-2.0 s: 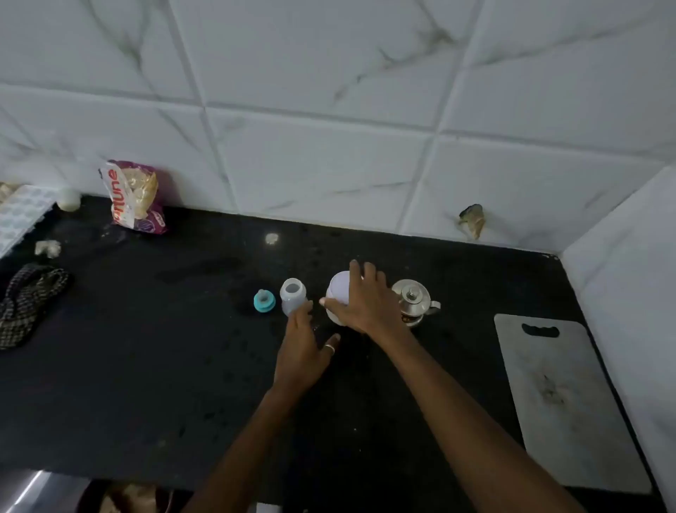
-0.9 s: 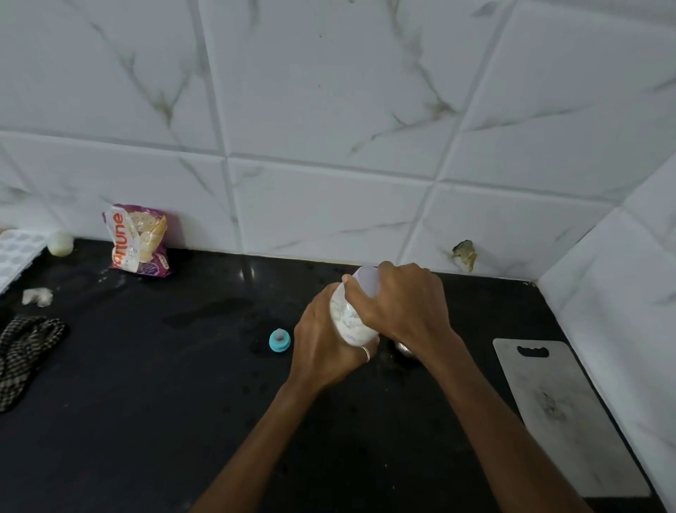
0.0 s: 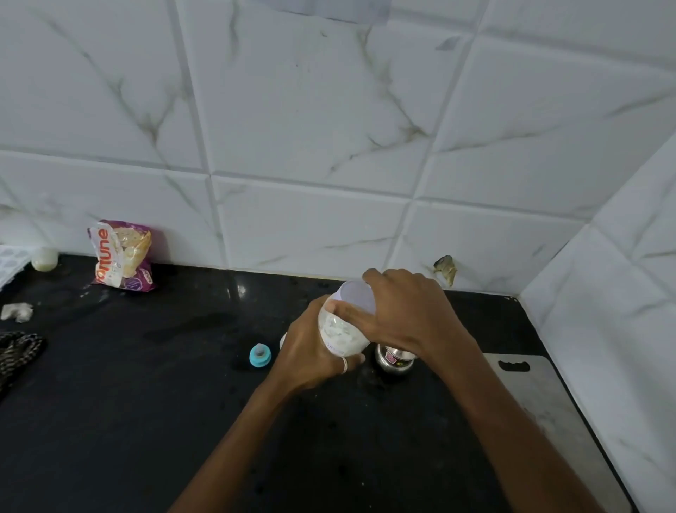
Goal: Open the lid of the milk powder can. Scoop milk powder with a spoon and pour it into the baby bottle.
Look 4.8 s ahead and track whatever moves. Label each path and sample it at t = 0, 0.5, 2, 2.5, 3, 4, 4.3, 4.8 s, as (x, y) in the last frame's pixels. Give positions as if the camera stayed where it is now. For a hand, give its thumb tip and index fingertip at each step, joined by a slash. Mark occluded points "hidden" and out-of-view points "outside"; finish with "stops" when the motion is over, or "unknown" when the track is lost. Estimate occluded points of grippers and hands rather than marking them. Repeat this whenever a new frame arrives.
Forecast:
clear jar of milk powder: (341, 328) (342, 322) (339, 321) (340, 320) (338, 314) (330, 346) (337, 345) (329, 336)
round lavender jar lid: (359, 298) (364, 295) (358, 293) (355, 291) (378, 274) (384, 407) (389, 418) (389, 418)
left hand: (348, 345)/(346, 333) (370, 327)/(340, 298) (367, 347)/(336, 291) (367, 353)/(348, 305) (369, 345)/(355, 294) (353, 382)/(330, 332) (365, 377)/(347, 334) (352, 364)/(307, 305)
right hand: (331, 306)/(373, 293) (334, 296)/(369, 264) (336, 298)/(365, 255) (326, 294)/(362, 271) (368, 280)/(380, 240) (362, 400)/(383, 377) (376, 319)/(376, 312) (369, 329)/(368, 320)

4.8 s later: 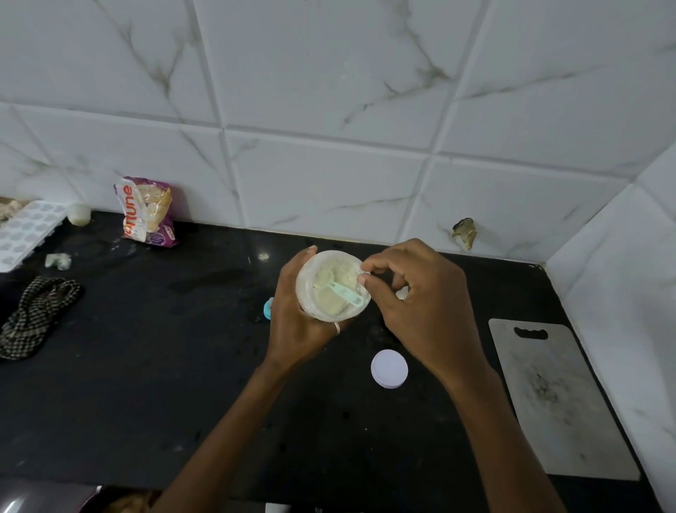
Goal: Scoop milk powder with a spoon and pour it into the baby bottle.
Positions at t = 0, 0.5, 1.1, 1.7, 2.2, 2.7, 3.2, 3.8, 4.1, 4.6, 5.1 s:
clear jar of milk powder: (331, 286) (328, 289) (327, 281) (325, 281) (325, 283) (330, 285) (332, 286) (328, 284) (346, 289) (363, 302) (359, 300)
pale green measuring scoop: (344, 293) (342, 291) (339, 269) (338, 270) (339, 285) (347, 283) (348, 286) (360, 274) (378, 268) (383, 294) (377, 297)
left hand: (354, 314)/(311, 255) (347, 319)/(309, 263) (344, 311)/(303, 254) (338, 311)/(302, 253) (332, 315)/(303, 256) (333, 317)/(308, 262) (333, 322)/(310, 261) (346, 312)/(326, 276) (373, 318)/(341, 273) (369, 320)/(355, 294) (367, 324)/(348, 289)
right hand: (367, 276)/(366, 268) (355, 289)/(350, 275) (380, 288)/(359, 278) (368, 283)/(360, 283) (355, 285)/(351, 278) (363, 283)/(365, 277) (361, 285)/(356, 279) (384, 277)/(387, 273) (406, 276)/(408, 270) (404, 293)/(401, 289) (395, 298)/(397, 292)

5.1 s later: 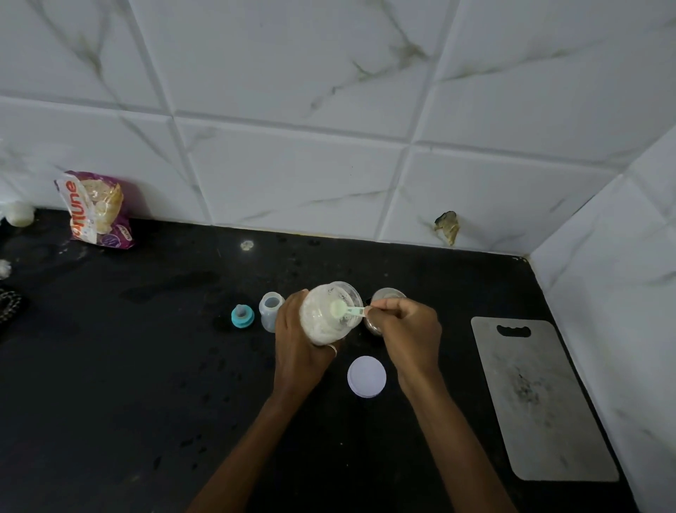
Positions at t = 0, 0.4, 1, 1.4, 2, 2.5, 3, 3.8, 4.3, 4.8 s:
pale green measuring scoop: (348, 310) (361, 288) (363, 288) (355, 282) (327, 301) (313, 254) (293, 190) (261, 212) (269, 206) (263, 210)
translucent baby bottle: (270, 311) (270, 311) (270, 311) (270, 311) (266, 311) (253, 265) (252, 239) (246, 241) stops
left hand: (340, 335)/(319, 298) (355, 335)/(332, 296) (354, 335)/(318, 298) (322, 357)/(293, 327) (289, 329)/(259, 295) (283, 278)/(260, 247) (294, 258)/(259, 205) (290, 257)/(255, 203) stops
right hand: (368, 310)/(369, 304) (384, 295)/(386, 286) (387, 297)/(391, 288) (378, 292)/(381, 285) (348, 312)/(351, 305) (347, 264)/(348, 257) (349, 192)/(352, 185) (327, 214)/(319, 214) (333, 225)/(317, 215) (329, 227)/(312, 221)

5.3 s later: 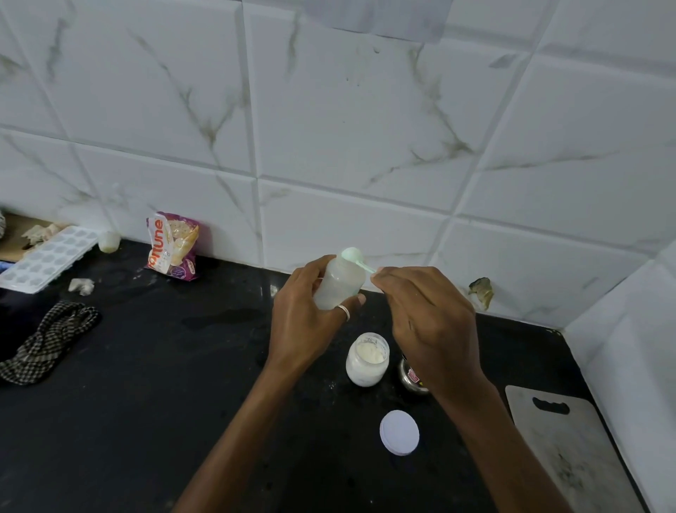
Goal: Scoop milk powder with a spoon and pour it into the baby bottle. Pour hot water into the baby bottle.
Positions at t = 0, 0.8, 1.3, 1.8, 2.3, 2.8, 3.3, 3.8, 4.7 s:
pale green measuring scoop: (359, 262) (401, 330) (383, 343) (370, 352) stops
translucent baby bottle: (340, 281) (337, 338) (328, 346) (338, 341) (407, 344) (393, 346) (360, 278) (342, 252) (337, 265)
small steel pot with spout: (414, 374) (414, 374) (414, 374) (414, 374) (414, 374) (427, 363) (442, 255) (425, 214) (400, 213)
left hand: (361, 300)/(344, 264) (351, 357)/(338, 324) (338, 363)/(327, 334) (349, 360)/(337, 327) (417, 366)/(408, 330) (405, 366)/(393, 331) (377, 292)/(359, 256) (362, 268)/(337, 226) (355, 282)/(334, 242)
right hand: (404, 280)/(387, 273) (426, 334)/(425, 328) (376, 345)/(366, 344) (408, 323)/(406, 325) (445, 360)/(445, 377) (447, 350)/(439, 362) (471, 226)/(461, 240) (431, 157)/(452, 185) (382, 169)/(410, 179)

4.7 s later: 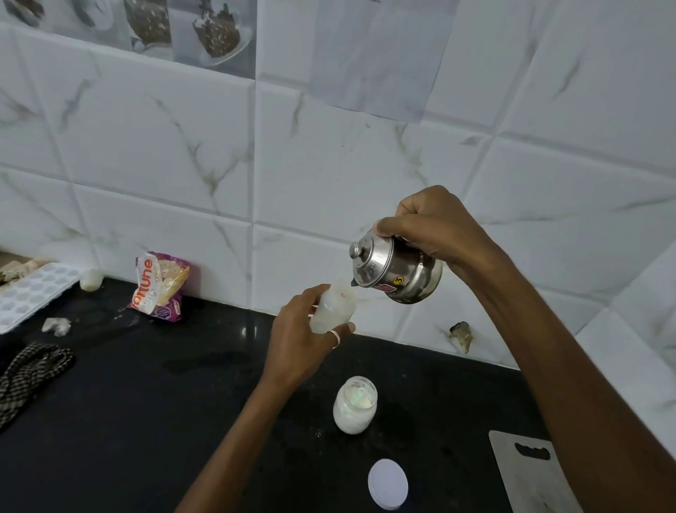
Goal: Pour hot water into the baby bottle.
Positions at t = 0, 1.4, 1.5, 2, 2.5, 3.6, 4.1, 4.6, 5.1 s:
small steel pot with spout: (395, 265) (394, 249) (394, 249) (393, 246) (394, 246) (395, 249) (393, 254) stops
right hand: (378, 226)/(402, 237) (375, 213)/(404, 215) (374, 213)/(406, 215) (375, 211)/(404, 213) (373, 212)/(402, 211) (372, 218)/(394, 216) (370, 224)/(392, 221) (369, 224)/(388, 222) (371, 226)/(399, 219)

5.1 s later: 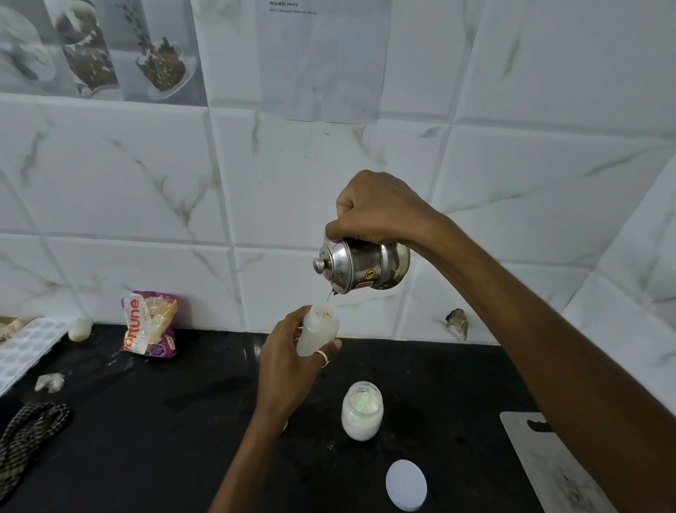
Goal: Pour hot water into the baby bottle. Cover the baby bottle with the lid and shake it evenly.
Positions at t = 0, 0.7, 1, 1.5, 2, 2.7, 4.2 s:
translucent baby bottle: (318, 330) (317, 332) (317, 333) (318, 329) (320, 327) (338, 343) (327, 403)
small steel pot with spout: (363, 263) (361, 264) (361, 266) (361, 268) (362, 273) (408, 344) (421, 411)
left hand: (337, 343)/(312, 307) (337, 347)/(311, 310) (337, 346)/(312, 310) (339, 343)/(315, 309) (338, 341)/(315, 307) (353, 356)/(335, 327) (342, 419)/(321, 387)
right hand: (339, 234)/(363, 224) (335, 236)/(355, 228) (333, 236)/(357, 229) (336, 238)/(357, 231) (338, 244)/(354, 240) (429, 322)/(433, 327) (380, 383)/(389, 380)

